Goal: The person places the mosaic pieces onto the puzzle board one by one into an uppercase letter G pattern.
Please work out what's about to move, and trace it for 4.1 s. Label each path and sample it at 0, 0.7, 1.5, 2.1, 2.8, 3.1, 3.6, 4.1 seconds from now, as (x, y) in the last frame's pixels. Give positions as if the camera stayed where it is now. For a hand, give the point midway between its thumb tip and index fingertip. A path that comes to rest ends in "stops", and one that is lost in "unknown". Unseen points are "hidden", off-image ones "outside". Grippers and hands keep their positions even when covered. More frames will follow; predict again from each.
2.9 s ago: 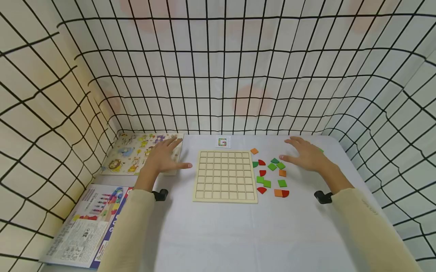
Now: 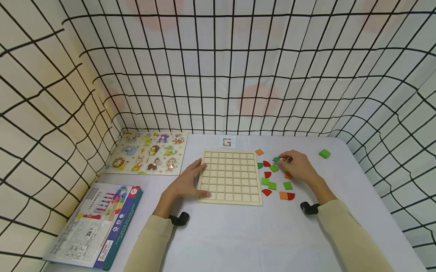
dark green quarter-circle tile: (277, 159) (238, 159) (215, 159) stops
right hand: (281, 160) (243, 160) (219, 160) (219, 159) (225, 159) (239, 159) (271, 164) (294, 168)

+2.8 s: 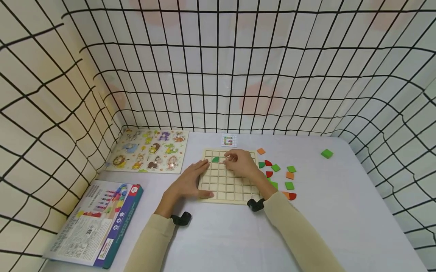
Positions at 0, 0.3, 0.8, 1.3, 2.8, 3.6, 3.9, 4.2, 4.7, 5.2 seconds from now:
light green square tile: (292, 168) (292, 168) (292, 169) (292, 169) (287, 163) (254, 156) (243, 156) (233, 158) (226, 159) (222, 159)
right hand: (227, 158) (241, 159) (273, 164) (296, 168) (292, 165) (258, 158) (247, 157) (238, 158) (230, 159) (227, 159)

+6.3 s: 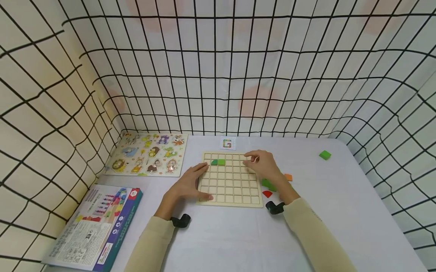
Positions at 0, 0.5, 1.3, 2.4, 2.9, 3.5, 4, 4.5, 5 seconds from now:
orange square tile: (260, 153) (260, 153) (259, 153) (264, 157) (251, 159) (237, 160) (231, 161) stops
right hand: (246, 159) (266, 158) (263, 153) (268, 157) (256, 160) (240, 160) (234, 161) (232, 162) (236, 161)

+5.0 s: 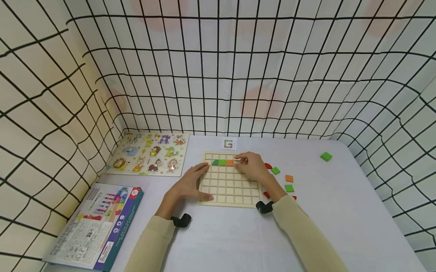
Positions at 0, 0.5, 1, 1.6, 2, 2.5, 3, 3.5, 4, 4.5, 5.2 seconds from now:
dark green quarter-circle tile: hidden hidden (261, 166) (264, 169) (264, 169) (265, 169) (264, 169) (258, 164) (246, 161) (239, 161) (237, 163)
right hand: (237, 161) (254, 161) (262, 165) (267, 168) (271, 169) (266, 170) (266, 170) (261, 165) (248, 163) (240, 162) (238, 163)

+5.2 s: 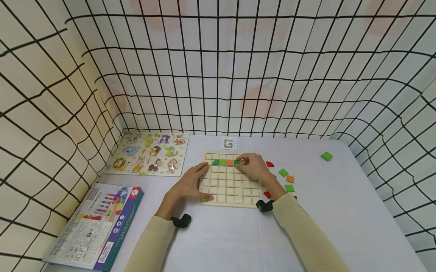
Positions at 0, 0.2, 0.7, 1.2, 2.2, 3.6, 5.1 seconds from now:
light green square tile: (283, 172) (283, 172) (283, 172) (284, 172) (284, 173) (260, 165) (215, 168)
right hand: (239, 163) (239, 163) (244, 162) (267, 164) (288, 174) (265, 166) (220, 168)

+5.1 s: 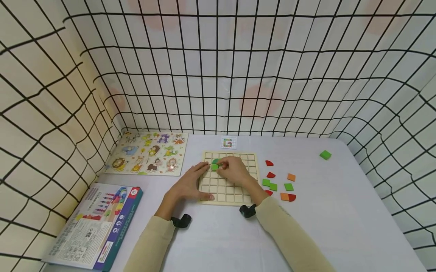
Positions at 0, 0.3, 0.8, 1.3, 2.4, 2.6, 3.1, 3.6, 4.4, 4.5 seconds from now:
orange square tile: (291, 177) (291, 177) (291, 177) (291, 177) (292, 177) (292, 177) (292, 177) (289, 173) (261, 169) (256, 170)
right hand: (219, 167) (219, 167) (222, 166) (243, 166) (295, 175) (296, 177) (297, 178) (293, 174) (265, 170) (260, 171)

